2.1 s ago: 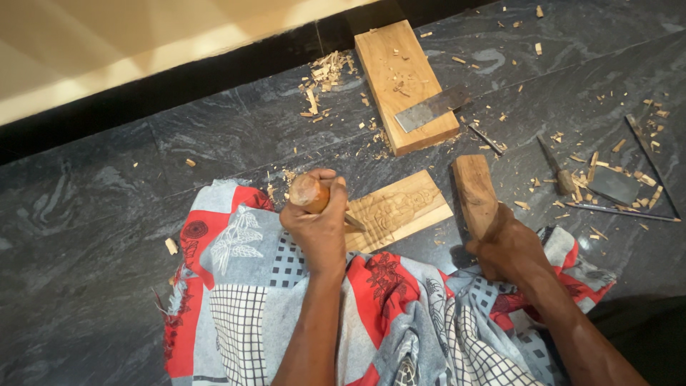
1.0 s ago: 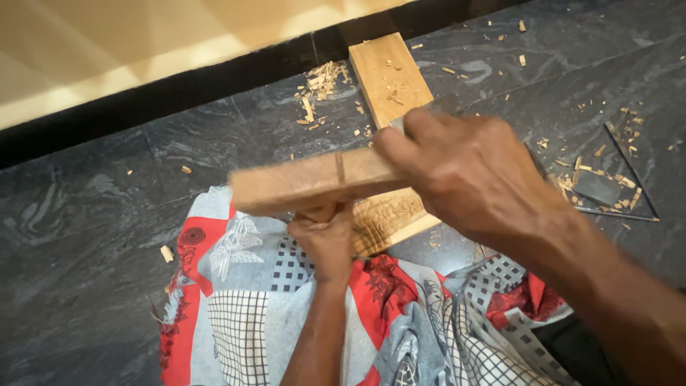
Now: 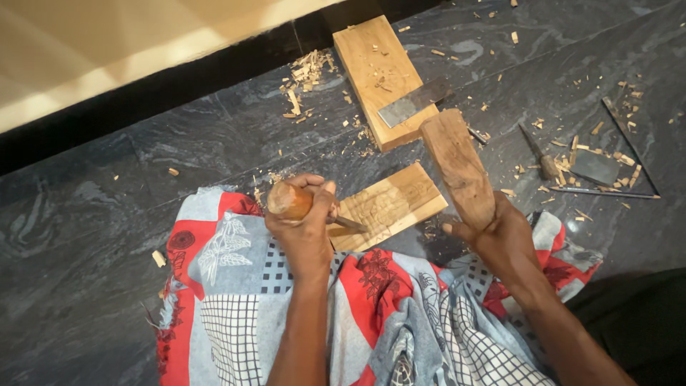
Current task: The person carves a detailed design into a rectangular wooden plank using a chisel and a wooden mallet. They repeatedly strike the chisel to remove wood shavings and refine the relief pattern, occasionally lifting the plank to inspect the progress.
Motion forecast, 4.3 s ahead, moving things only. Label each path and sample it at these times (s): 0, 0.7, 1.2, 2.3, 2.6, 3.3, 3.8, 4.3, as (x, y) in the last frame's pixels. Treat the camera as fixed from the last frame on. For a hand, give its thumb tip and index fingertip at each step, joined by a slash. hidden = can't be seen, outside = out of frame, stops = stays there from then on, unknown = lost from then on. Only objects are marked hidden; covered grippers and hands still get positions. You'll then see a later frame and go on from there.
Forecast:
wooden-handled chisel: (308, 208) (350, 189) (289, 208) (319, 206) (348, 195) (307, 213) (327, 209) (332, 206)
wooden block mallet: (463, 179) (602, 89) (505, 175) (524, 160) (558, 117) (500, 169) (526, 166) (525, 164)
left hand: (330, 186)/(318, 181) (378, 178)/(365, 171) (308, 180)/(294, 178) (343, 185)/(330, 180) (376, 185)/(362, 179) (290, 181)/(285, 187) (352, 186)/(339, 185) (360, 184)/(348, 183)
right hand: (447, 226)/(469, 200) (471, 150)/(545, 87) (486, 228)/(524, 205) (492, 218)/(534, 197) (491, 196)/(556, 154) (483, 229)/(527, 198) (505, 222)/(554, 200) (501, 221)/(547, 206)

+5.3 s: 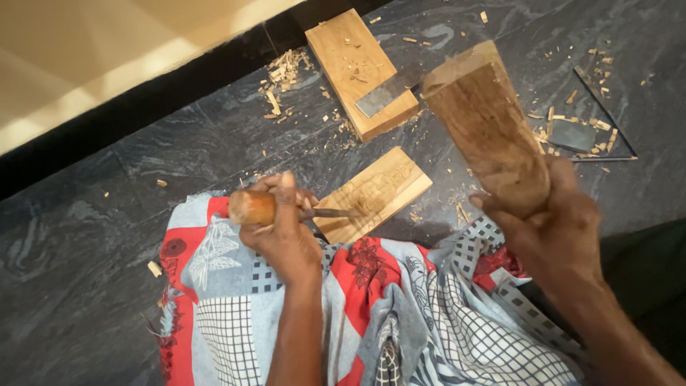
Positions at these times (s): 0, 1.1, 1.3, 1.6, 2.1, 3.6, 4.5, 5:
wooden-handled chisel: (281, 210) (328, 202) (338, 214) (328, 231) hidden (339, 213) (427, 182) (405, 168)
wooden block mallet: (493, 139) (497, 132) (493, 120) (352, 200) (321, 214) (371, 181) (550, 123) (541, 122)
left hand: (289, 178)/(281, 181) (358, 186)/(343, 182) (369, 196)/(351, 191) (354, 211)/(345, 217) (351, 211)/(337, 209) (363, 193)/(348, 197) (463, 165)/(455, 142) (454, 149)/(422, 135)
right hand: (479, 198)/(521, 176) (479, 195)/(529, 161) (483, 189)/(539, 144) (415, 182)/(408, 150) (396, 194)/(393, 162) (436, 176)/(432, 146) (508, 177)/(523, 174) (508, 178)/(524, 177)

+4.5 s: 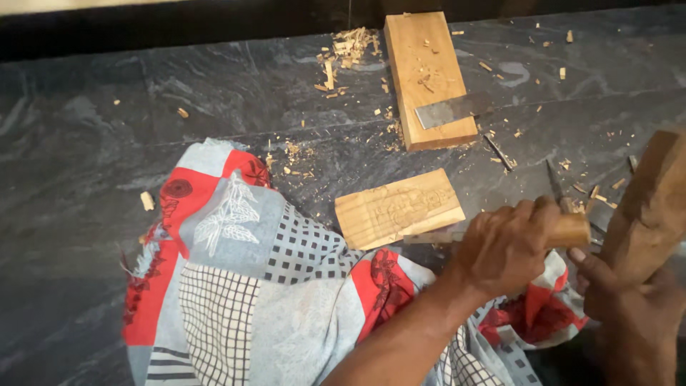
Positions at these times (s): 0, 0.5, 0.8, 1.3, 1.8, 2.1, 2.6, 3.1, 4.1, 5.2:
wooden-handled chisel: (498, 234) (475, 210) (471, 212) (472, 213) (476, 216) (472, 214) (468, 221) (466, 217) (458, 215) (466, 220)
wooden block mallet: (646, 220) (628, 213) (625, 212) (624, 209) (622, 211) (626, 211) (624, 203) (635, 207) (625, 192) (666, 198)
left hand: (547, 232)/(550, 206) (539, 210)/(510, 184) (532, 204)/(506, 182) (526, 209)/(503, 188) (533, 220)/(507, 191) (531, 210)/(503, 188) (510, 217)/(495, 203) (510, 205)/(494, 199) (500, 210)/(484, 194) (506, 216)/(494, 198)
right hand: (577, 256)/(593, 258) (569, 254)/(585, 259) (568, 252)/(588, 254) (568, 255)/(588, 254) (563, 254)/(594, 245) (567, 256)/(596, 250) (566, 249)/(604, 247) (575, 250)/(607, 247) (569, 239)/(616, 222) (592, 254)/(644, 255)

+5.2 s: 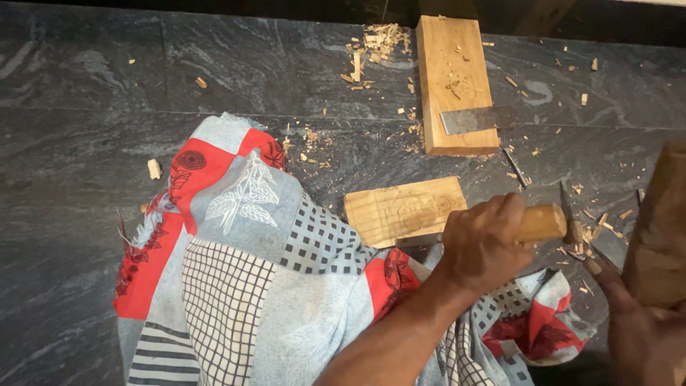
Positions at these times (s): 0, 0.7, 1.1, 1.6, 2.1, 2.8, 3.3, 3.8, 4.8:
wooden-handled chisel: (485, 231) (482, 232) (479, 227) (481, 220) (476, 215) (470, 213) (474, 213) (475, 209) (467, 199)
wooden block mallet: (659, 238) (601, 231) (645, 229) (641, 235) (646, 236) (592, 212) (636, 211) (643, 227) (633, 226)
left hand: (524, 232)/(518, 213) (523, 235)/(515, 214) (515, 225)/(510, 210) (536, 229)/(522, 208) (521, 218)/(510, 198) (518, 217)/(505, 195) (516, 216)/(507, 195) (514, 205)/(511, 190) (507, 188)/(498, 173)
right hand: (583, 280)/(629, 288) (574, 265)/(626, 248) (564, 263)/(608, 257) (574, 268)/(634, 242) (585, 273)/(678, 301) (565, 256)/(606, 229) (559, 252)/(606, 234) (577, 259)/(619, 244) (567, 263)/(628, 238)

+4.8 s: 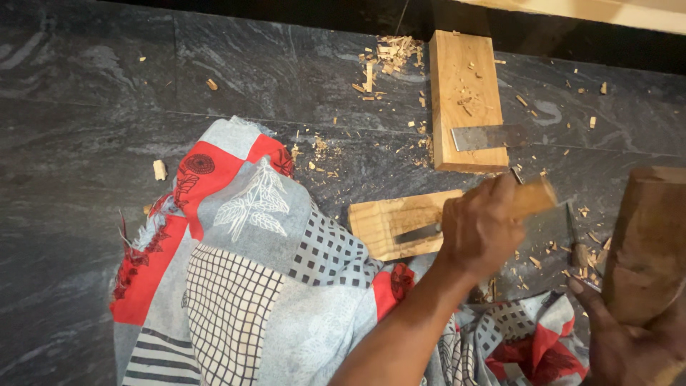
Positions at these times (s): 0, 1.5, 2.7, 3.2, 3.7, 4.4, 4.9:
wooden-handled chisel: (478, 216) (482, 221) (474, 222) (480, 224) (483, 219) (469, 204) (462, 204)
wooden block mallet: (646, 252) (625, 230) (602, 227) (621, 231) (614, 240) (660, 232) (617, 181)
left hand: (519, 207)/(511, 191) (526, 227)/(516, 208) (516, 223)/(510, 203) (521, 214)/(523, 194) (524, 226)/(521, 200) (508, 196)/(499, 179) (500, 196)/(492, 180)
right hand: (577, 286)/(640, 264) (571, 271)/(625, 254) (565, 265)/(628, 248) (560, 267)/(604, 251) (560, 275)/(600, 259) (591, 256)/(621, 264) (561, 235)/(606, 206)

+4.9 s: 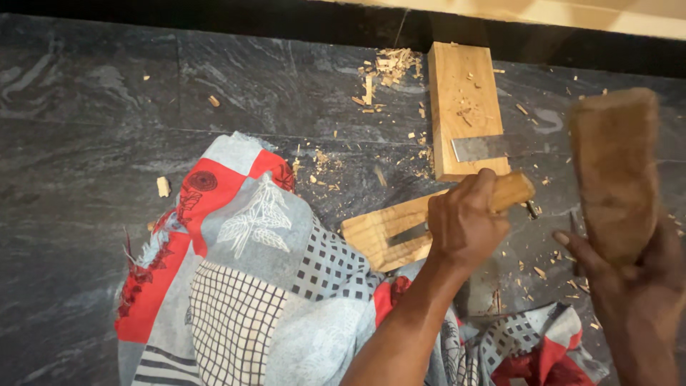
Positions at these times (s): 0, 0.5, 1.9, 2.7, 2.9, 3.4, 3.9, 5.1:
wooden-handled chisel: (463, 212) (482, 225) (461, 204) (471, 214) (466, 211) (460, 205) (471, 209) (321, 189)
wooden block mallet: (617, 188) (638, 230) (631, 170) (618, 185) (627, 192) (624, 188) (589, 200) (521, 267)
small carved wooden plank: (401, 229) (401, 229) (401, 229) (401, 229) (401, 229) (401, 229) (401, 229) (412, 244)
left hand: (501, 204)/(493, 188) (516, 219)/(524, 198) (494, 198)/(488, 184) (503, 202)/(508, 181) (500, 199)/(497, 174) (495, 194)/(486, 173) (510, 206)/(500, 184) (325, 167)/(321, 145)
right hand: (563, 242)/(607, 212) (572, 265)/(625, 247) (566, 222)/(592, 225) (561, 230)/(617, 212) (574, 241)/(631, 218) (563, 239)/(623, 225) (554, 255)/(605, 226) (414, 276)/(432, 215)

